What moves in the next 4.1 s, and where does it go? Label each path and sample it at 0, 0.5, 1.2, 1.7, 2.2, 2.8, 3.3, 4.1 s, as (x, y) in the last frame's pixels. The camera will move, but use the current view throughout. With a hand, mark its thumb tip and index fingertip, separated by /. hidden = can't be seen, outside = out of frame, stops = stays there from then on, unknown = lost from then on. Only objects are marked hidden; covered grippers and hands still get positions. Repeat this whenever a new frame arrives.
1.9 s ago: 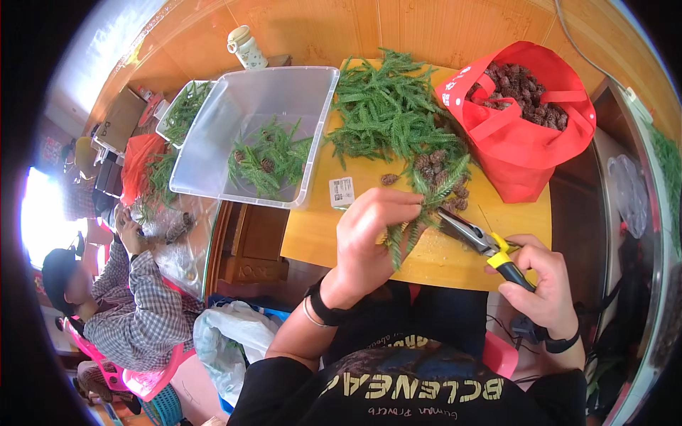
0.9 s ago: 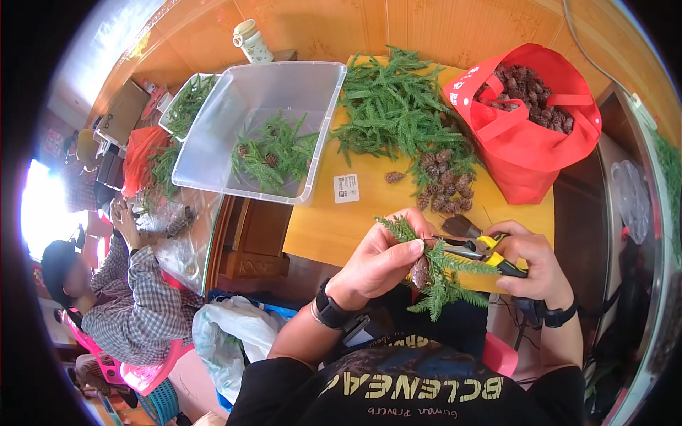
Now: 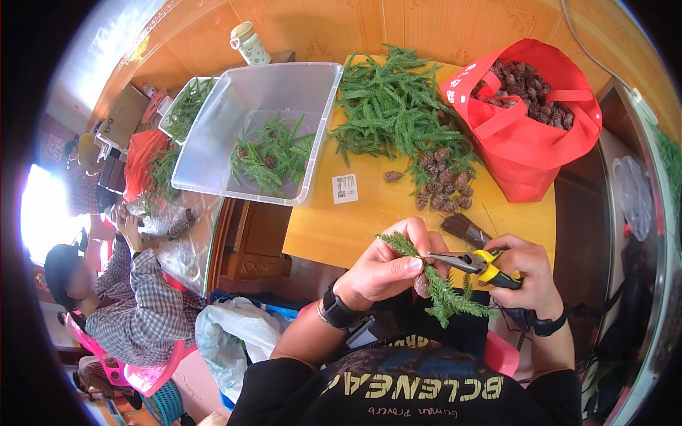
yellow and black needle-nose pliers: (481, 264) (501, 259) (495, 251) (495, 258) (495, 263) (494, 260) (491, 271) (493, 256)
green fir sprig with pine cone attached: (429, 277) (434, 275) (415, 242) (427, 274) (429, 276) (429, 274) (426, 284) (427, 272)
left hand: (415, 260)/(423, 253) (431, 259)/(433, 254) (433, 237)/(429, 233) (429, 262)/(429, 253) (431, 264)/(427, 261) (433, 261)/(432, 258) (432, 275)/(429, 273) (433, 258)/(435, 254)
right hand: (490, 291)/(503, 278) (515, 285)/(530, 275) (506, 284)/(523, 273) (507, 287)/(528, 271) (505, 291)/(523, 276) (505, 289)/(524, 274) (502, 298)/(522, 281) (503, 287)/(522, 273)

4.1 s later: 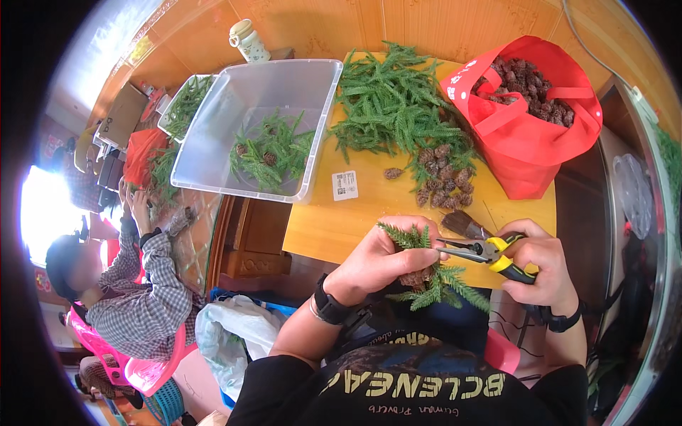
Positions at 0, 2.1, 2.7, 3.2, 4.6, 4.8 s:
green fir sprig with pine cone attached: (426, 269) (419, 275) (417, 277) (415, 242) (416, 268) (417, 270)
left hand: (432, 255)/(434, 251) (432, 256)/(435, 251) (429, 261)/(433, 254) (422, 227)/(427, 222) (421, 244)/(427, 242) (424, 250)/(427, 248)

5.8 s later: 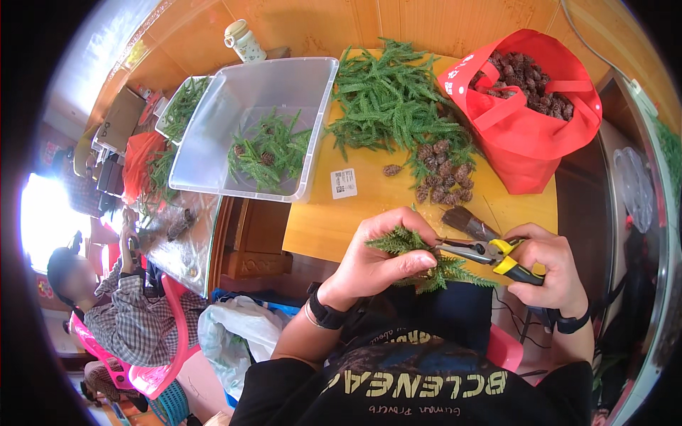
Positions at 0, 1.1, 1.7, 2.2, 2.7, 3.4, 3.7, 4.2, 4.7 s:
yellow and black needle-nose pliers: (498, 255) (495, 254) (501, 258) (506, 284) (509, 294) (513, 259) (512, 257) (518, 260) (525, 264)
green fir sprig with pine cone attached: (424, 263) (421, 253) (419, 252) (424, 255) (426, 263) (419, 247) (420, 246) (423, 247) (427, 247)
left hand: (434, 259)/(426, 244) (425, 265)/(421, 248) (424, 262)/(425, 247) (427, 266)/(431, 248) (436, 279)/(436, 268) (429, 260)/(422, 246) (429, 259)/(424, 245) (435, 262)/(429, 248) (439, 262)/(438, 250)
right hand: (512, 290)/(529, 274) (508, 285)/(530, 273) (514, 288)/(535, 275) (529, 297)/(538, 297) (537, 303)/(517, 324) (521, 292)/(536, 276) (525, 285)/(538, 271) (533, 280)/(550, 269) (542, 286)/(560, 274)

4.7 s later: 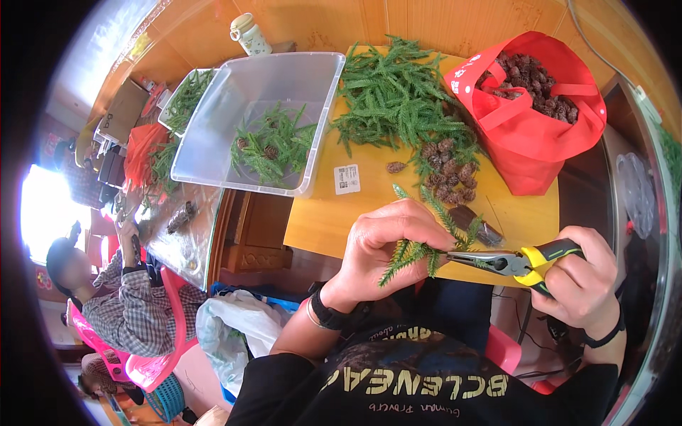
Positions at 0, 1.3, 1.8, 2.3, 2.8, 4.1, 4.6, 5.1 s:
yellow and black needle-nose pliers: (525, 265) (521, 248) (521, 253) (514, 245) (507, 245) (524, 225) (526, 217) (526, 217)
green fir sprig with pine cone attached: (429, 246) (433, 253) (428, 249) (430, 238) (426, 233) (270, 148) stops
green fir sprig: hidden hidden hidden hidden hidden (397, 108) (406, 127) (419, 198)
left hand: (441, 261)/(440, 249) (442, 268)/(435, 254) (443, 260)/(436, 245) (440, 249)/(439, 232) (432, 242)/(433, 232) (405, 117)/(376, 92) (378, 135)/(376, 135) (399, 209)/(400, 204)
right hand: (542, 288)/(560, 277) (547, 267)/(562, 249) (541, 270)/(557, 260) (529, 266)/(542, 258) (523, 270)/(538, 258) (523, 254)/(536, 248) (513, 216)/(512, 207) (457, 199)/(454, 179)

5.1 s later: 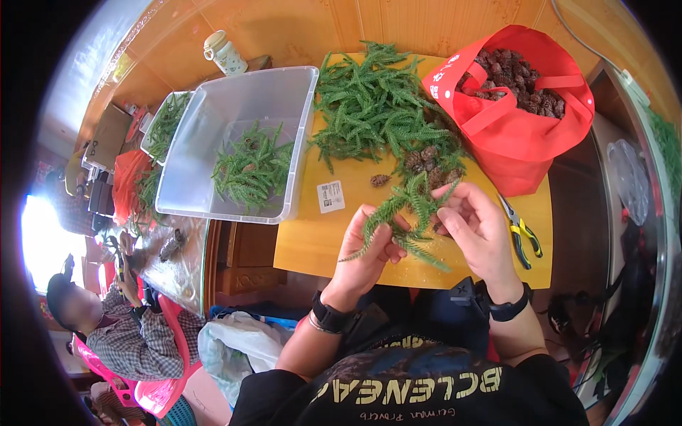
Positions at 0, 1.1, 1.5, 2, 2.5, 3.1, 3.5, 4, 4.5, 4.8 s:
yellow and black needle-nose pliers: (517, 224) (517, 224) (517, 224) (517, 224) (516, 224) (523, 243) (479, 275) (471, 270) (462, 268) (459, 268)
green fir sprig: (403, 215) (415, 251) (420, 255) (434, 259) (430, 259) (418, 258) (427, 246) (437, 248) (448, 249) (446, 248)
left hand: (384, 227)/(385, 222) (418, 268)/(415, 238) (423, 243)/(426, 236) (434, 248)/(442, 245) (423, 235)/(434, 237) (408, 222)/(422, 234) (430, 238)/(428, 231) (443, 257)/(438, 243) (438, 263)/(434, 250) (441, 264)/(432, 252)
right hand: (443, 214)/(439, 193) (423, 263)/(424, 228) (427, 266)/(437, 257) (450, 256)/(451, 245) (513, 245)/(524, 220) (524, 260)/(529, 263) (478, 312)/(475, 295) (467, 306)/(464, 279) (464, 300)/(466, 290) (463, 295)/(461, 289)

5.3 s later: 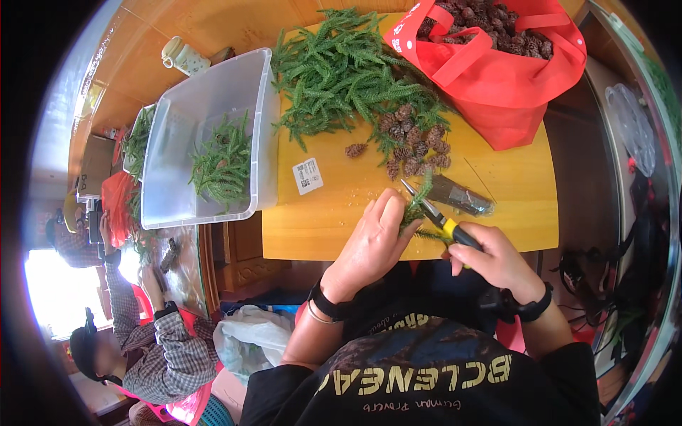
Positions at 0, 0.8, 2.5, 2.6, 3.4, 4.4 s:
yellow and black needle-nose pliers: (445, 224) (519, 182) (508, 184) stops
green fir sprig: (416, 213) (409, 223) (410, 215) (410, 215) (379, 215) (374, 209)
left hand: (416, 223)/(404, 214) (407, 235)/(401, 216) (394, 243)/(394, 240) (393, 244)/(393, 240) (363, 216)/(356, 192) (358, 160)/(352, 152)
right hand: (452, 250)/(456, 255) (519, 214)/(530, 205) (428, 238)/(444, 233) (429, 237)/(445, 232) (454, 209)/(454, 194) (422, 176)/(424, 173)

